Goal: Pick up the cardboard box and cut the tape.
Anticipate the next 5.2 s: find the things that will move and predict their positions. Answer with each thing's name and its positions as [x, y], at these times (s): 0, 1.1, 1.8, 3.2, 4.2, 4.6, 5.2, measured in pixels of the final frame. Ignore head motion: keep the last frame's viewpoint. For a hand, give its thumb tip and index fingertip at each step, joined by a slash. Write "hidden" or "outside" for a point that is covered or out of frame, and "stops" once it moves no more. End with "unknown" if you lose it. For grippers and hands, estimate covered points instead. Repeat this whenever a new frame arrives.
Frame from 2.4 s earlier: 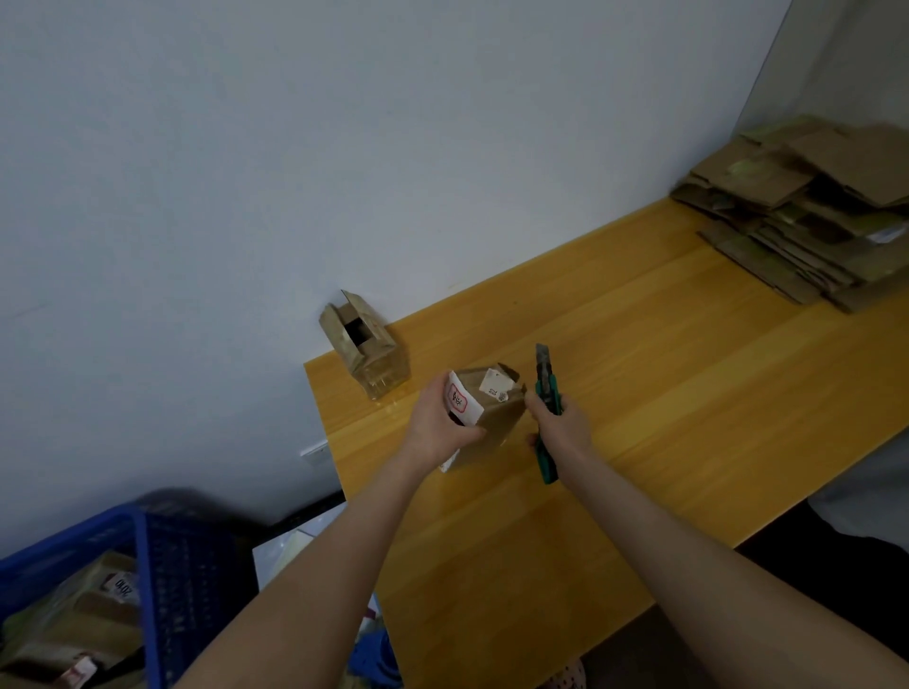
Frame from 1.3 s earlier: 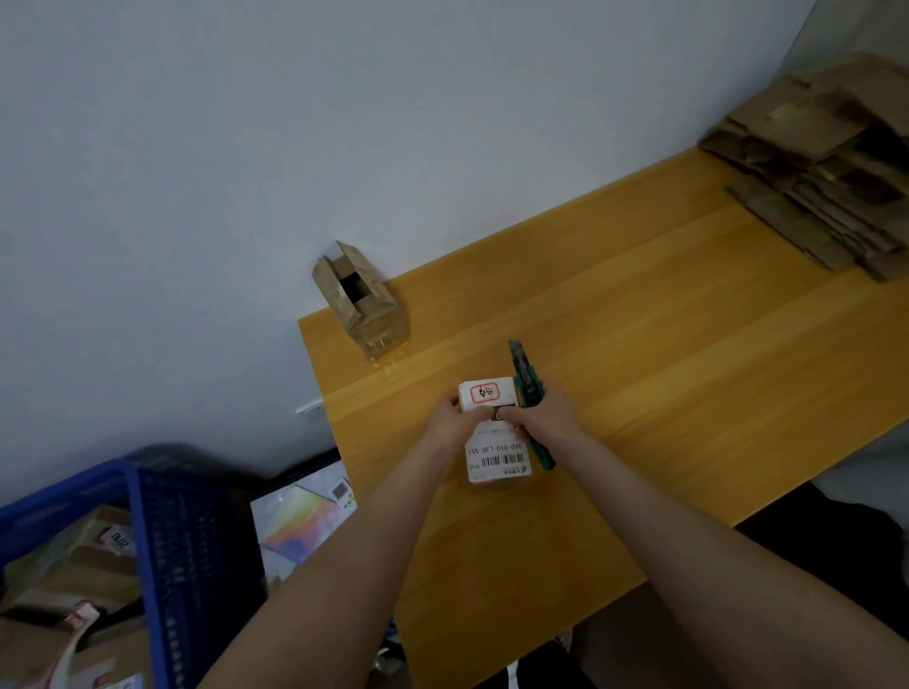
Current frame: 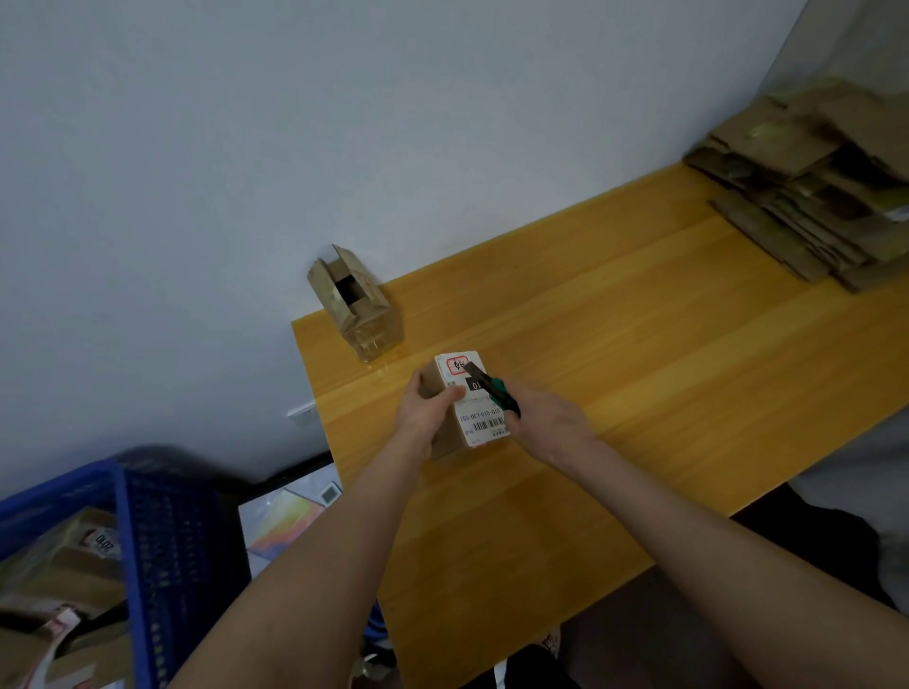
small cardboard box with white shipping label: [463, 402] [468, 398] [466, 399] [456, 421] [446, 420] stops
green utility knife: [503, 398] [552, 426] [509, 403] [542, 406] [543, 420] stops
left hand: [462, 388]/[415, 372] [465, 385]/[425, 369] [462, 385]/[422, 368] [445, 404]/[428, 381] [449, 411]/[418, 369] [457, 422]/[418, 374] [453, 415]/[420, 361]
right hand: [505, 405]/[499, 384] [539, 423]/[526, 413] [513, 413]/[510, 412] [551, 431]/[554, 392] [461, 417]/[463, 419] [443, 419]/[453, 426] [452, 420]/[454, 426]

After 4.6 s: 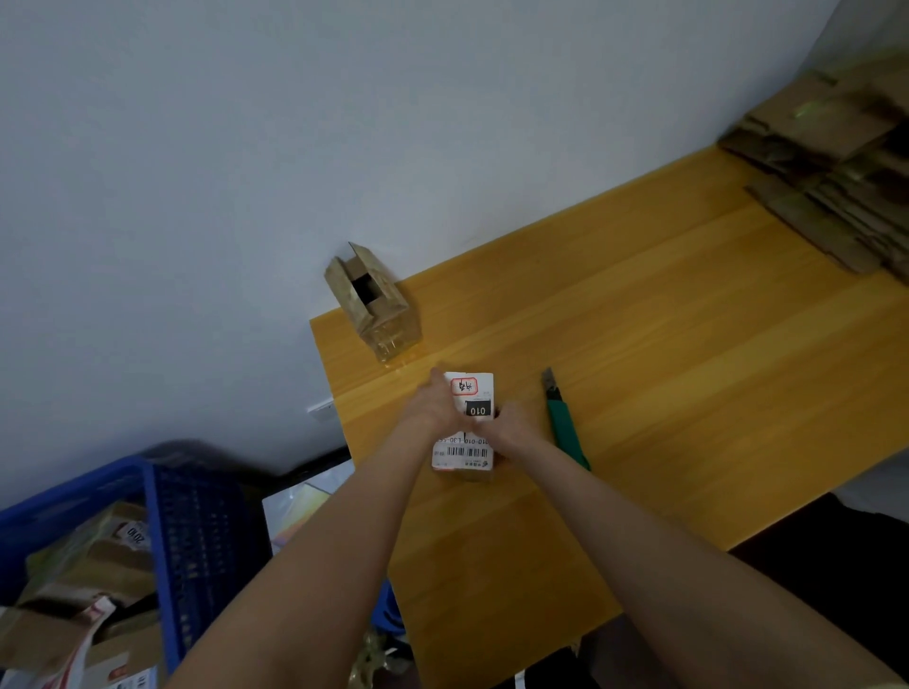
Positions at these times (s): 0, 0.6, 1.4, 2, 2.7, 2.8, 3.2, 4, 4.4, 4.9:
small cardboard box with white shipping label: [464, 423] [465, 424] [468, 427] [485, 420] [466, 412] [467, 408] [473, 397] [470, 398] [466, 398] [474, 404]
left hand: [476, 425]/[437, 374] [472, 418]/[438, 361] [450, 410]/[442, 377] [453, 406]/[448, 419] [437, 381]/[440, 383] [441, 371]/[444, 375] [467, 363]/[477, 337] [472, 394]/[473, 399] [456, 394]/[465, 399] [461, 396]/[476, 402]
right hand: [462, 422]/[472, 429] [471, 423]/[474, 430] [471, 433]/[471, 433] [471, 411]/[509, 421] [511, 394]/[519, 416] [536, 416]/[555, 413] [558, 430]/[574, 426] [568, 432]/[573, 409] [557, 429]/[561, 410] [549, 415]/[564, 411]

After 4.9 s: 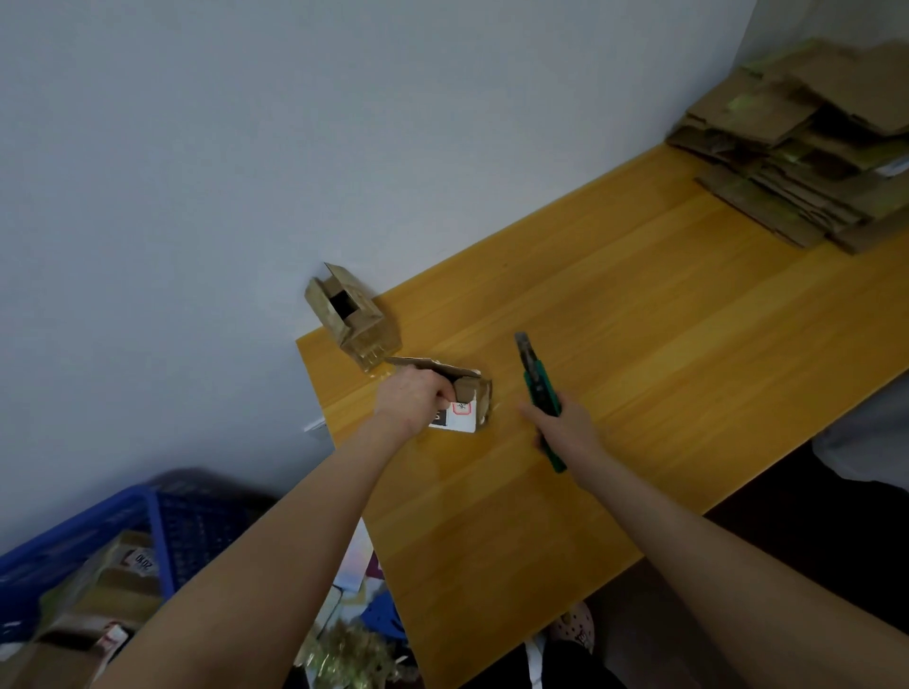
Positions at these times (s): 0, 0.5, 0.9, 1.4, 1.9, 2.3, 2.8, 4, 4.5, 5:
small cardboard box with white shipping label: [449, 399] [444, 401] [450, 408] [448, 409] [448, 412] [447, 416] [444, 406] [487, 394] [498, 378] [482, 372]
green utility knife: [540, 399] [495, 387] [501, 379] [517, 406] [517, 419] [514, 427] [545, 403] [515, 435] stops
left hand: [435, 393]/[451, 397] [436, 440]/[390, 355] [439, 447]/[409, 377] [432, 445]/[407, 383] [429, 449]/[408, 384] [428, 450]/[406, 383] [431, 445]/[401, 391] [450, 372]/[450, 386] [465, 366]/[466, 375] [443, 360]/[443, 379]
right hand: [517, 401]/[534, 398] [476, 397]/[498, 398] [500, 390]/[509, 395] [524, 428]/[531, 424] [525, 437]/[536, 434] [523, 450]/[533, 447] [557, 429]/[565, 433] [515, 407]/[518, 380] [496, 396]/[498, 395] [495, 421]/[487, 389]

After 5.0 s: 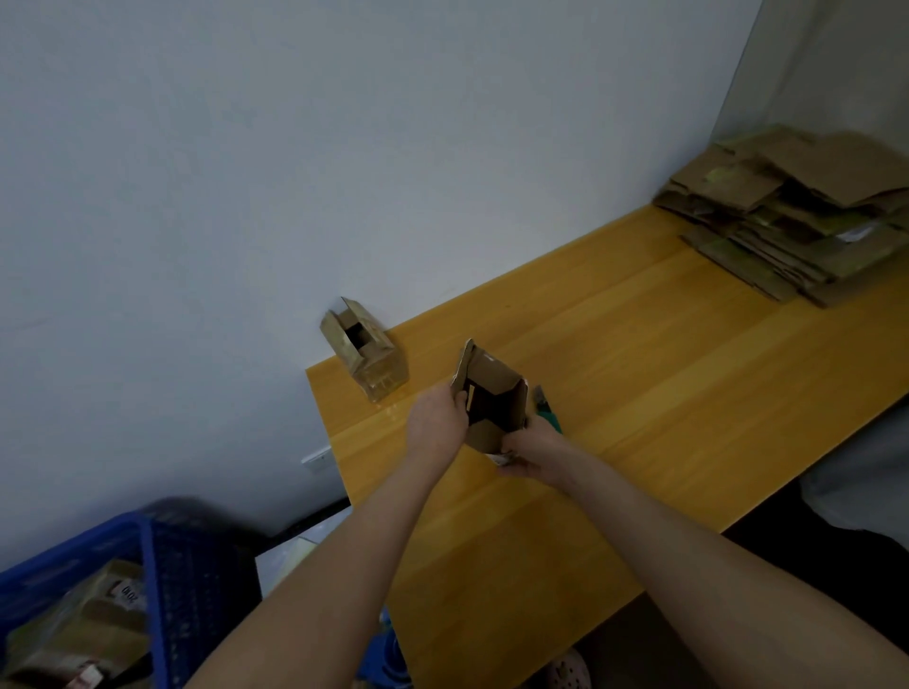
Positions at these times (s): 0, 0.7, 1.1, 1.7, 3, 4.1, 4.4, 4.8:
small cardboard box with white shipping label: [491, 402] [494, 441] [486, 446] [479, 463] [483, 451] [478, 449] [462, 446] [454, 397]
green utility knife: [550, 420] [550, 420] [552, 416] [566, 408] [552, 472] [536, 436] [539, 439] [543, 445]
left hand: [456, 389]/[456, 407] [484, 406]/[455, 373] [467, 418]/[470, 373] [475, 489]/[498, 405] [479, 472]/[485, 406] [460, 474]/[453, 390] [424, 439]/[408, 445] [434, 405]/[438, 412]
right hand: [502, 449]/[494, 420] [513, 422]/[524, 417] [548, 432]/[568, 424] [550, 439]/[563, 444] [546, 484]/[554, 475] [537, 456]/[546, 443] [466, 440]/[485, 415] [489, 378]/[485, 385]

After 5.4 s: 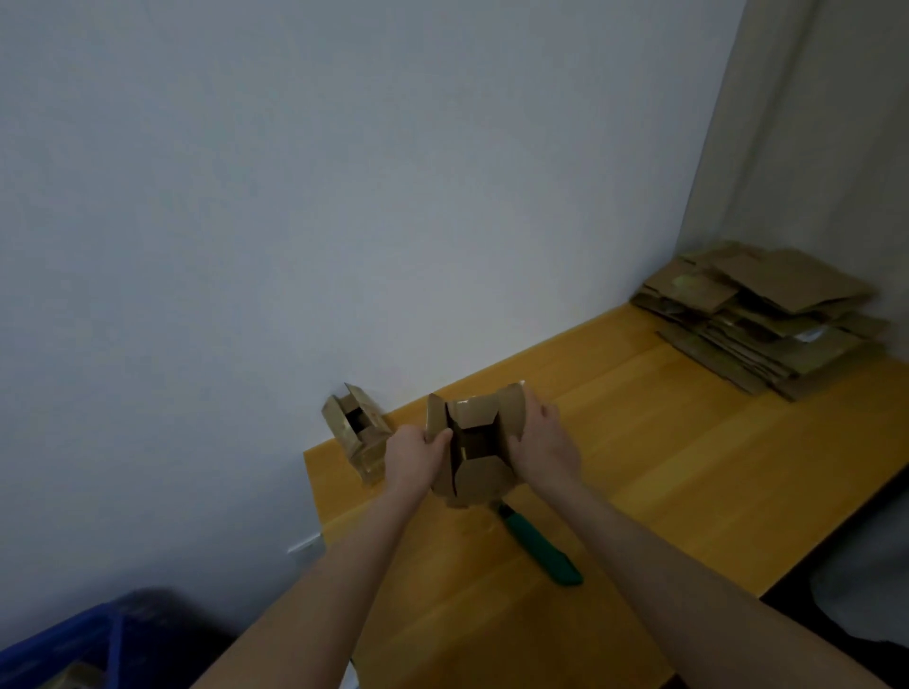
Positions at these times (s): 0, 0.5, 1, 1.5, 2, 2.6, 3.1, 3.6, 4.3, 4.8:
small cardboard box with white shipping label: [476, 445] [481, 466] [453, 442] [489, 434] [477, 459] [470, 454] [480, 456] [472, 445] [476, 437] [469, 498]
left hand: [446, 426]/[437, 455] [465, 421]/[456, 431] [453, 441]/[404, 433] [425, 446]/[448, 438] [459, 456]/[435, 427] [455, 474]/[422, 409] [464, 490]/[448, 419] [454, 450]/[440, 455] [416, 455]/[434, 451] [435, 487]/[415, 489]
right hand: [511, 430]/[527, 381] [510, 425]/[506, 426] [500, 428]/[491, 433] [561, 417]/[520, 436] [495, 470]/[496, 443] [531, 425]/[527, 454] [514, 450]/[515, 443] [514, 429]/[510, 444] [541, 443]/[520, 445] [499, 502]/[506, 482]

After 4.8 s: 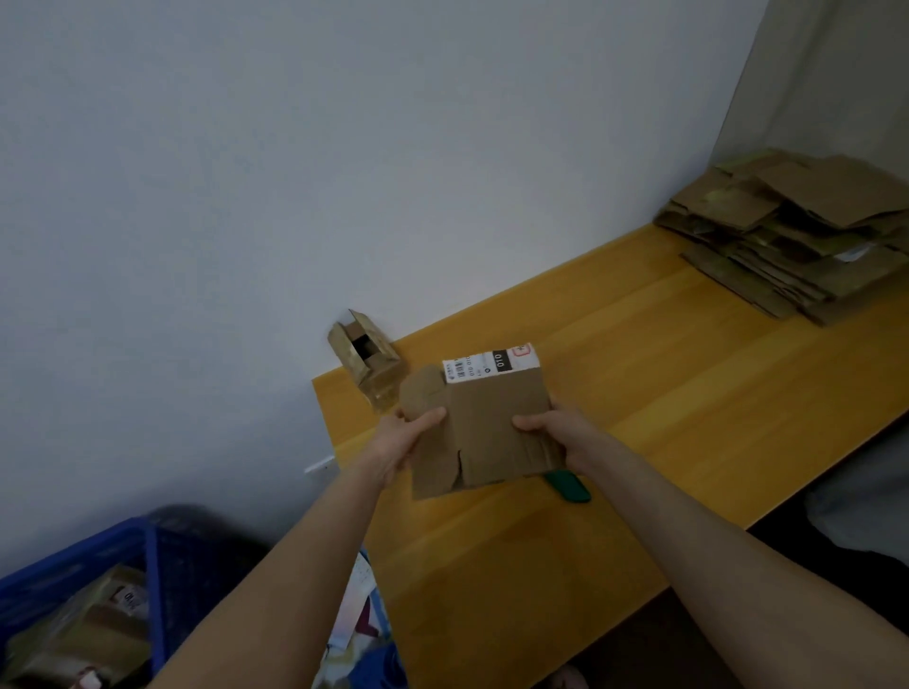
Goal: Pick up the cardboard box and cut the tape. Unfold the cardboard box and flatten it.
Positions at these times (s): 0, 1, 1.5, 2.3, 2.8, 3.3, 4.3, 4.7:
small cardboard box with white shipping label: [480, 422] [459, 474] [455, 475] [459, 475] [485, 427] [694, 358] [840, 140] [833, 159]
left hand: [445, 412]/[425, 414] [430, 462]/[409, 426] [450, 474]/[440, 444] [442, 490]/[412, 461] [455, 432]/[415, 434] [675, 364]/[628, 360] [800, 149]/[775, 150] [800, 174]/[765, 165]
right hand: [511, 425]/[518, 406] [456, 460]/[460, 422] [452, 465]/[459, 431] [496, 488]/[508, 452] [518, 440]/[529, 423] [760, 369]/[756, 356] [896, 139]/outside [838, 168]/[832, 163]

